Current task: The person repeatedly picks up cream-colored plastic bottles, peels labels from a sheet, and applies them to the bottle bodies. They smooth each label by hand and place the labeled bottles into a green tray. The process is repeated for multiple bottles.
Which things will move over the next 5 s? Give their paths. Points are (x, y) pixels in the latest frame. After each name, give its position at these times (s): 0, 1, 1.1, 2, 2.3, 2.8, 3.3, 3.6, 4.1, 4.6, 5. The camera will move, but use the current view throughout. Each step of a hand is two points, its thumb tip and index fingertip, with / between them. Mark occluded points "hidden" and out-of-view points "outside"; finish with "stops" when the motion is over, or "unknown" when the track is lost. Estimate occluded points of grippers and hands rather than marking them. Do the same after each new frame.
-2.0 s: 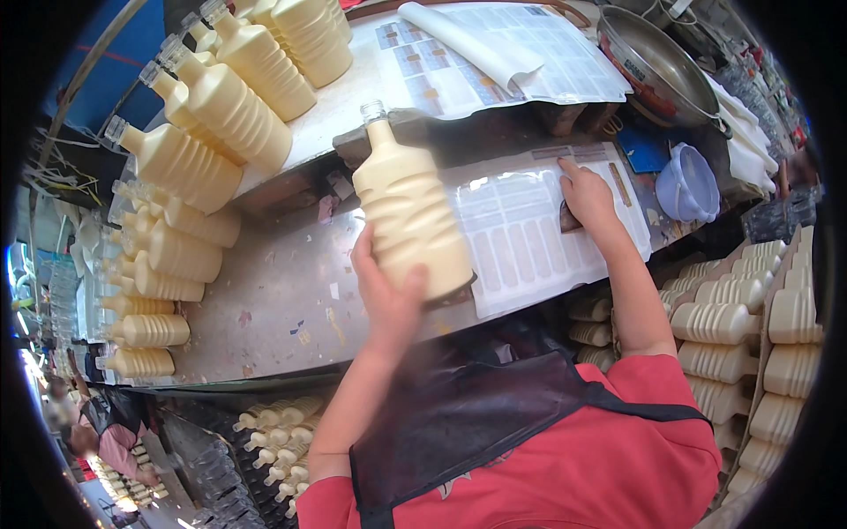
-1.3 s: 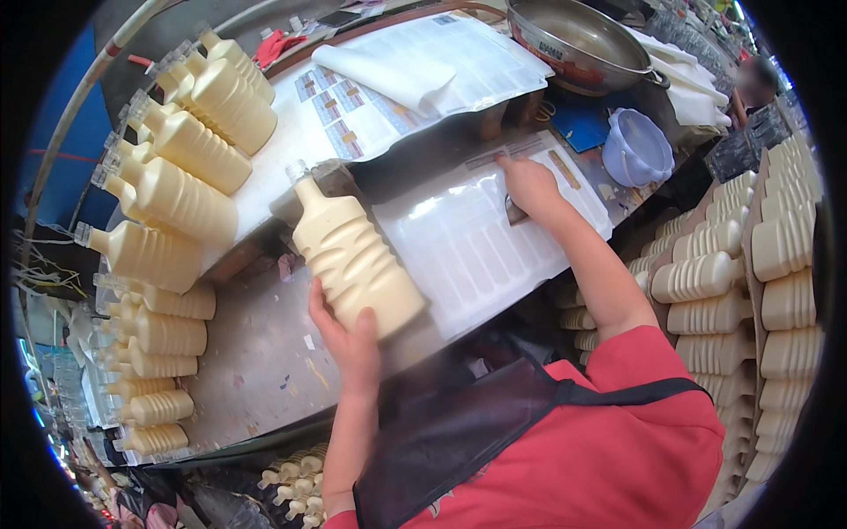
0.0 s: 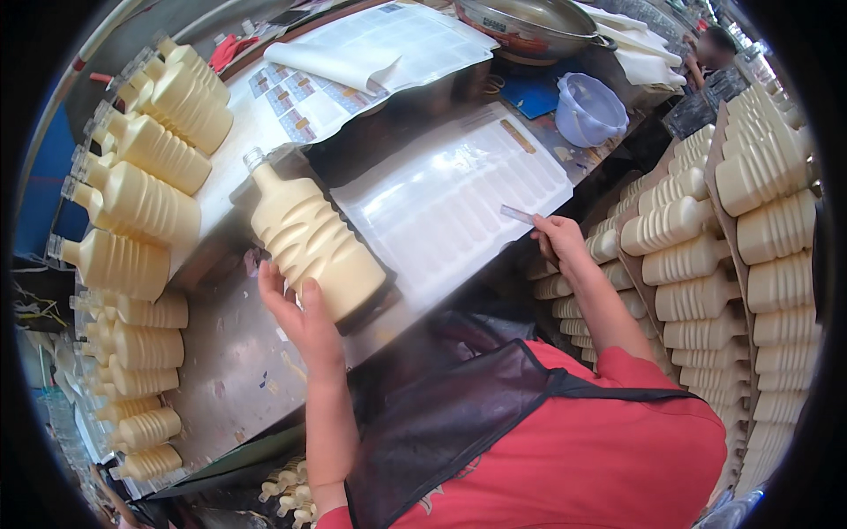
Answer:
brown scraper card: hidden (479, 240) (452, 237) (349, 227) (351, 226) (373, 211) (366, 228) (366, 222) (362, 238) (375, 225) (375, 213)
narrow strip label: (519, 214) (426, 210) (396, 207) (284, 212) (287, 210) (295, 210) (296, 212) (295, 212) (296, 212) (293, 214) (301, 208)
left hand: (310, 280)/(268, 262) (300, 244)/(261, 229) (301, 245)/(261, 230) (258, 219)/(270, 216) (268, 219)/(271, 216) (265, 224)/(269, 215) (264, 226)/(274, 213) (262, 226)/(272, 211) (265, 222)/(272, 208) (293, 240)/(266, 219) (316, 228)/(261, 221)
right hand: (535, 218)/(539, 234) (436, 202)/(444, 207) (404, 202)/(414, 206) (303, 188)/(311, 197) (306, 187)/(311, 195) (324, 175)/(321, 181) (312, 189)/(307, 188) (315, 180)/(303, 185) (307, 195)/(306, 189) (325, 175)/(312, 182) (334, 169)/(321, 190)

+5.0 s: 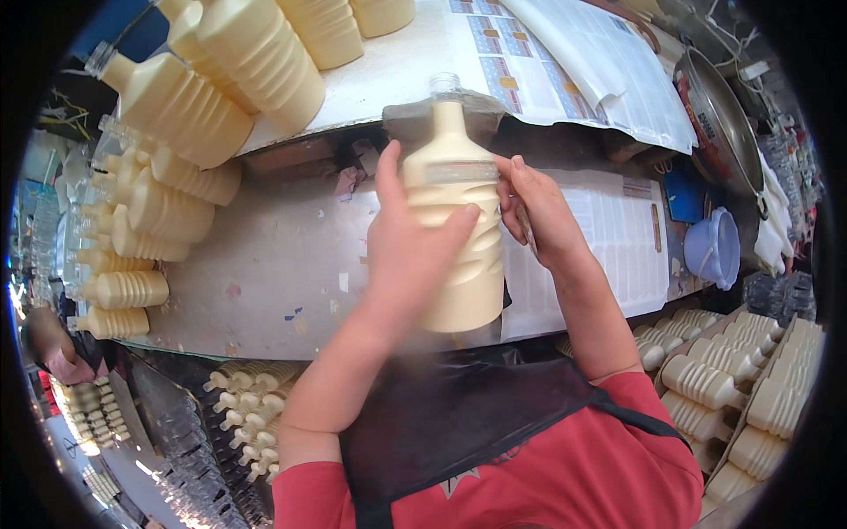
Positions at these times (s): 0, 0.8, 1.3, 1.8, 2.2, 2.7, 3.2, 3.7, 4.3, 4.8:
brown scraper card: (524, 225) (519, 239) (512, 239) (510, 238) (510, 180) (468, 189) (477, 151) (508, 166) (485, 144) (463, 125)
left hand: (467, 209)/(395, 151) (394, 157)/(420, 148) (404, 162)/(426, 151) (404, 161)/(426, 150) (408, 158)/(431, 144) (366, 157)/(432, 139) (418, 159)/(431, 143) (415, 161)/(428, 145) (355, 158)/(432, 135) (422, 160)/(433, 141)
right hand: (515, 154)/(477, 158) (498, 157)/(477, 147) (489, 161)/(473, 151) (484, 160)/(470, 152) (526, 157)/(516, 139) (445, 232)/(432, 204) (495, 157)/(500, 122) (515, 162)/(521, 133) (434, 232)/(421, 202) (484, 122)/(488, 87)

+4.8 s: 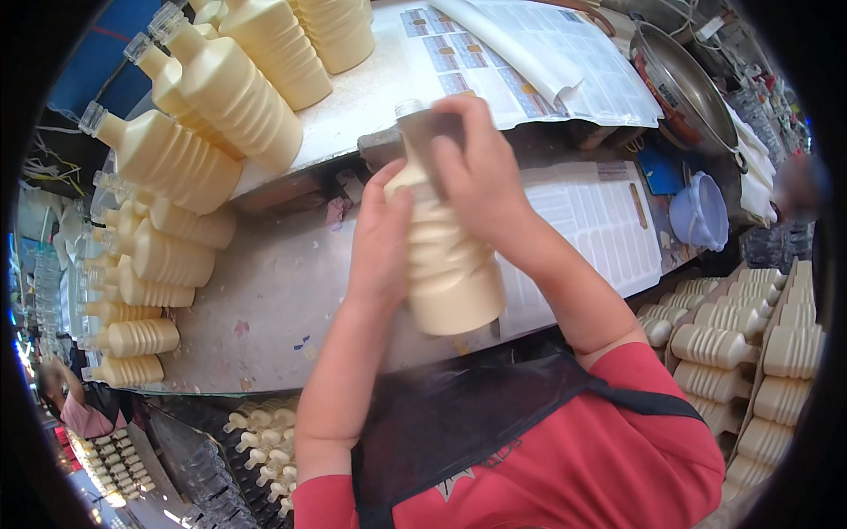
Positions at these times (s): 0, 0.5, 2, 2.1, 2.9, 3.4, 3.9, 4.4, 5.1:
cream ribbed plastic bottle: (445, 241) (443, 242) (426, 248) (425, 249) (429, 246) (433, 247) (425, 238) (436, 235) (436, 232)
brown scraper card: (430, 143) (463, 138) (573, 61) (569, 59) (569, 63) (608, 107) (615, 165) (611, 157) (621, 163)
narrow strip label: (421, 193) (429, 191) (411, 217) (411, 218) (416, 212) (419, 216) (414, 190) (424, 181) (424, 175)
barcode label: hidden (574, 16) (574, 14) (570, 14) (570, 13) (595, 48) (623, 87) (617, 110) (614, 120)
left hand: (399, 181)/(408, 162) (379, 180)/(408, 162) (365, 201)/(378, 184) (364, 202)/(378, 185) (365, 197)/(382, 180) (369, 202)/(386, 184) (366, 211)/(368, 185) (467, 319)/(396, 248) (450, 309)/(393, 255)
right hand: (449, 137)/(448, 104) (472, 133)/(474, 104) (572, 36)/(571, 36) (569, 35)/(568, 35) (566, 35)/(564, 31) (596, 67)/(587, 63) (605, 124)/(606, 92) (610, 128)/(608, 124) (618, 123)/(613, 115)

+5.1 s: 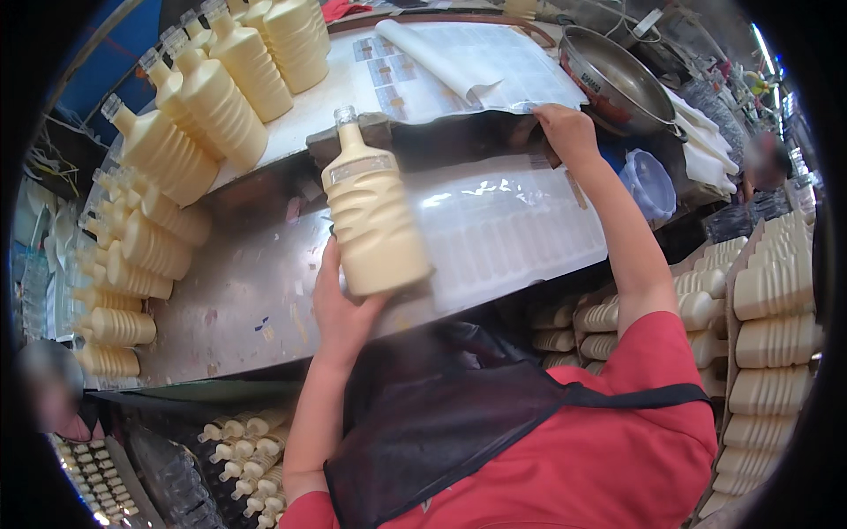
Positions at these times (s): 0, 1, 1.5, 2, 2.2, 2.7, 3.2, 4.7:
brown scraper card: (551, 152) (448, 316) (441, 305) (438, 307) (437, 308) (442, 309) (441, 310) (413, 247)
barcode label: (527, 107) (389, 265) (389, 263) (387, 264) (386, 264) (386, 264) (386, 266) (394, 268)
left hand: (389, 284)/(337, 237) (368, 258)/(341, 236) (376, 264)/(339, 239) (374, 264)/(337, 241) (373, 264)/(336, 240) (376, 271)/(336, 239) (375, 271)/(335, 242) (375, 257)/(331, 235)
right hand: (543, 116)/(538, 110) (429, 283)/(422, 258) (398, 258)/(412, 236) (397, 259)/(411, 237) (396, 259)/(411, 236) (398, 263)/(405, 228) (398, 262)/(407, 230) (422, 246)/(425, 214)

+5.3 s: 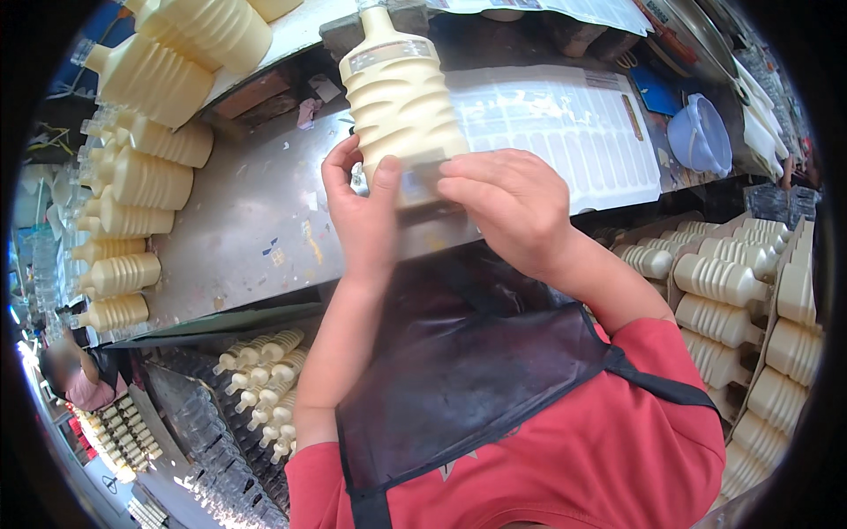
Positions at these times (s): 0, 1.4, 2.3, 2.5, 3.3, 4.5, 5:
cream ribbed plastic bottle: (401, 114) (402, 114) (403, 109) (399, 112) (352, 117) (284, 350) (293, 430)
brown scraper card: (430, 181) (461, 187) (447, 164) (443, 160) (362, 113) (402, 133) (317, 157)
narrow strip label: (389, 54) (389, 56) (391, 56) (392, 61) (348, 103) hidden hidden
barcode label: (423, 172) (424, 174) (423, 164) (424, 179) (429, 209) hidden hidden
left hand: (391, 160)/(356, 141) (388, 174)/(358, 146) (349, 162)/(355, 143) (332, 124)/(340, 108) (298, 53)/(315, 52) (350, 386)/(311, 397) (302, 421)/(287, 433)
right hand: (464, 201)/(454, 183) (483, 204)/(473, 206) (393, 222)/(363, 197) (463, 164)/(452, 130) (401, 129)/(372, 111) (404, 117)/(390, 92) (305, 148)/(285, 133)

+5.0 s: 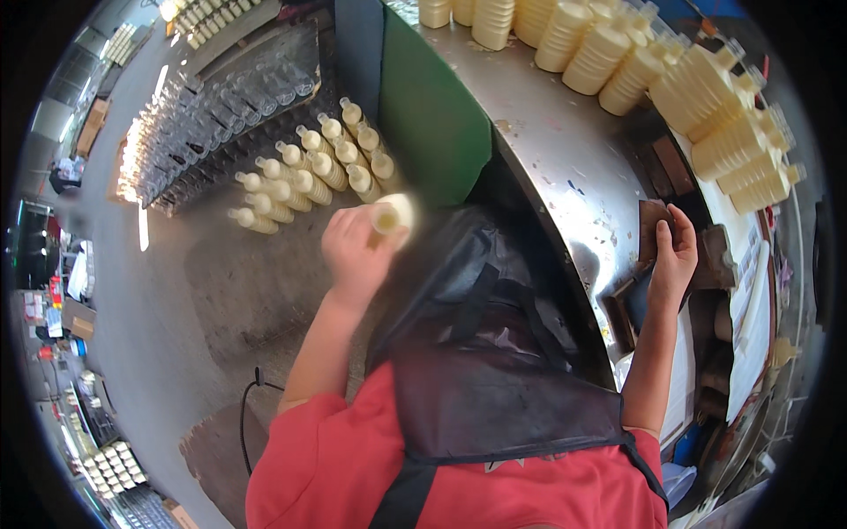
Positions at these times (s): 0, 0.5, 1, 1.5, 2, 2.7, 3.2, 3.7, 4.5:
cream ribbed plastic bottle: (393, 216) (341, 219) (340, 205) (342, 202) (398, 162) hidden hidden hidden hidden
cream ribbed plastic bottle: (691, 90) (691, 90) (691, 90) (691, 90) (691, 90) (682, 83) (675, 277) (665, 279) (676, 275)
brown scraper card: (654, 229) (687, 249) (704, 343) (690, 324) (701, 316) (670, 390) (663, 371) (656, 351) (702, 367)
left hand: (403, 225)/(384, 208) (333, 212)/(318, 215) (335, 200)/(324, 199) (339, 190)/(327, 190) (517, 89)/(510, 61) (699, 27)/(686, 25) (725, 249)/(724, 245) (686, 280)/(687, 240) (681, 278)/(701, 230)
right hand: (662, 222)/(668, 204) (695, 241)/(697, 229) (712, 337)/(715, 329) (702, 317)/(706, 306) (721, 264)/(699, 273) (697, 353)/(684, 358) (690, 293)/(698, 290) (684, 318)/(681, 309) (720, 352)/(734, 341)

